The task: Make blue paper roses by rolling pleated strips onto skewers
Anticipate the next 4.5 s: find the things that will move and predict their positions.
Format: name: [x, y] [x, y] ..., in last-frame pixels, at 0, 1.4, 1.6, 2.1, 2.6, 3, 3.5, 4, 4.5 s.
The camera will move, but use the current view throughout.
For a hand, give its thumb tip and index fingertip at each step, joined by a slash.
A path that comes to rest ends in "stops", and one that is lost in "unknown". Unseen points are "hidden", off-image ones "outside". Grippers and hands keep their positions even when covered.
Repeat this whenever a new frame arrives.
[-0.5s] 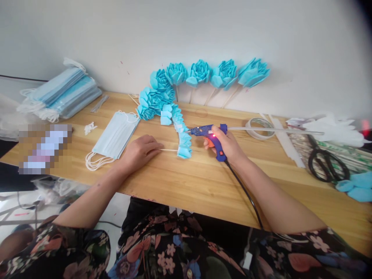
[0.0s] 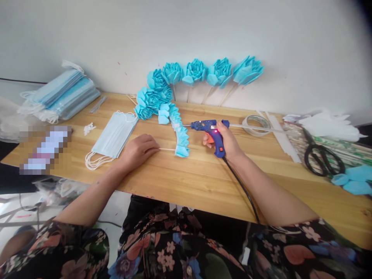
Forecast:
blue hot glue gun: [213, 129] [212, 131] [212, 131] [215, 130] [205, 137] [205, 137] [206, 137] [216, 132] [210, 138]
skewer with pleated blue petal strip: [182, 146] [182, 149] [182, 149] [182, 157] [182, 157] [181, 157] stops
left hand: [158, 148]/[158, 150] [158, 150]/[158, 154] [157, 151]/[158, 153] [155, 156]/[158, 159] [155, 155]/[158, 158] [153, 158]/[156, 159] [153, 155]/[156, 157] stops
right hand: [219, 118]/[206, 135] [218, 118]/[204, 135] [218, 119]/[205, 135] [225, 110]/[204, 131] [215, 119]/[193, 137] [213, 119]/[195, 140] [212, 119]/[193, 139] [218, 120]/[213, 136] [204, 134]/[205, 147]

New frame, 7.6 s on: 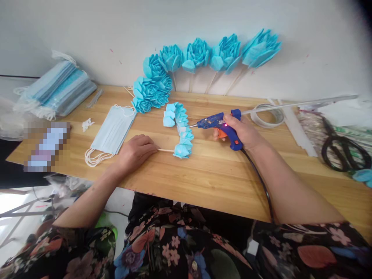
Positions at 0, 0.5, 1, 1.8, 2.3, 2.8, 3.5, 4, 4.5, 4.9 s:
blue hot glue gun: [221, 124] [214, 127] [213, 127] [211, 128] [215, 127] [241, 121] [313, 158] [303, 162] [331, 153] [314, 168]
right hand: [222, 113]/[214, 130] [210, 116]/[208, 133] [208, 119]/[207, 135] [202, 131]/[204, 137] [206, 133]/[205, 128] [247, 98]/[229, 118] [331, 145]/[293, 152] [324, 155]/[293, 153] [322, 162]/[314, 153] [312, 179]/[309, 169]

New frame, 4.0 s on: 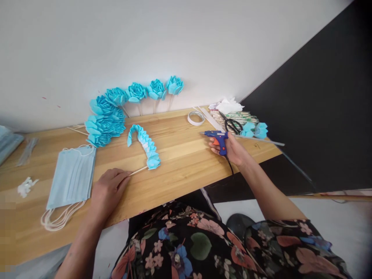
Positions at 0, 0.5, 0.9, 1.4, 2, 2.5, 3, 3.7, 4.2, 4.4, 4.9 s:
blue hot glue gun: [219, 139] [225, 130] [225, 140] [224, 140] [223, 141] [228, 138] stops
left hand: [129, 176]/[131, 174] [129, 177]/[131, 174] [129, 176]/[130, 174] [128, 176]/[130, 174] [129, 176]/[130, 174] [129, 175]/[131, 173] [122, 165]/[125, 162] [121, 132]/[127, 123] [120, 118]/[123, 105] stops
right hand: [225, 132]/[214, 136] [225, 136]/[220, 133] [227, 145]/[224, 141] [225, 146]/[224, 142] [225, 150]/[229, 141] [195, 187]/[175, 181] unknown

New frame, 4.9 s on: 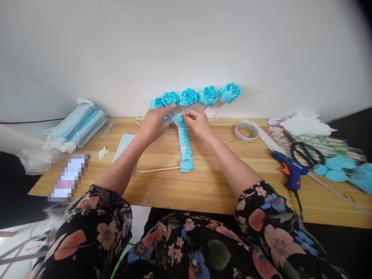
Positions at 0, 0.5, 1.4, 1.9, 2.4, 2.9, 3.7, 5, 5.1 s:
skewer with pleated blue petal strip: [186, 156] [186, 156] [187, 166] [187, 167] [186, 166] [186, 164] [186, 162] stops
left hand: [170, 120]/[175, 107] [167, 167]/[168, 158] [165, 173]/[164, 176] [165, 173]/[164, 176] [165, 170]/[165, 173] [165, 168]/[166, 171] [166, 167]/[167, 169] stops

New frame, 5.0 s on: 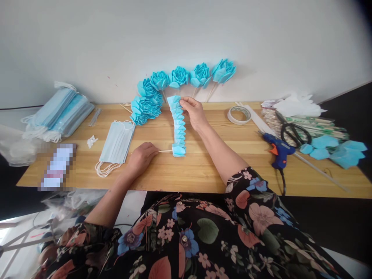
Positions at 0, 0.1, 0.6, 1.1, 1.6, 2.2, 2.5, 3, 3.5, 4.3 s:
skewer with pleated blue petal strip: [179, 145] [179, 144] [179, 145] [180, 145] [181, 139] [181, 136] [180, 136] [180, 136] [179, 135] [177, 134]
left hand: [157, 151]/[159, 153] [157, 151]/[160, 152] [156, 148]/[161, 150] [158, 146]/[161, 148] [159, 141]/[162, 144] [160, 141]/[160, 143] [159, 141]/[160, 143] stops

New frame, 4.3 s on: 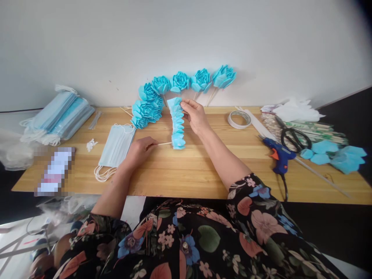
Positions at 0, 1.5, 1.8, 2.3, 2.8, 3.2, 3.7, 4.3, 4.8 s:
right hand: [180, 101]/[180, 104] [184, 99]/[184, 104] [180, 98]/[181, 104] [173, 99]/[173, 103] [172, 98]/[171, 102] [171, 97]/[170, 102] [168, 100]/[168, 104] [166, 101]/[166, 105] [164, 104]/[165, 108]

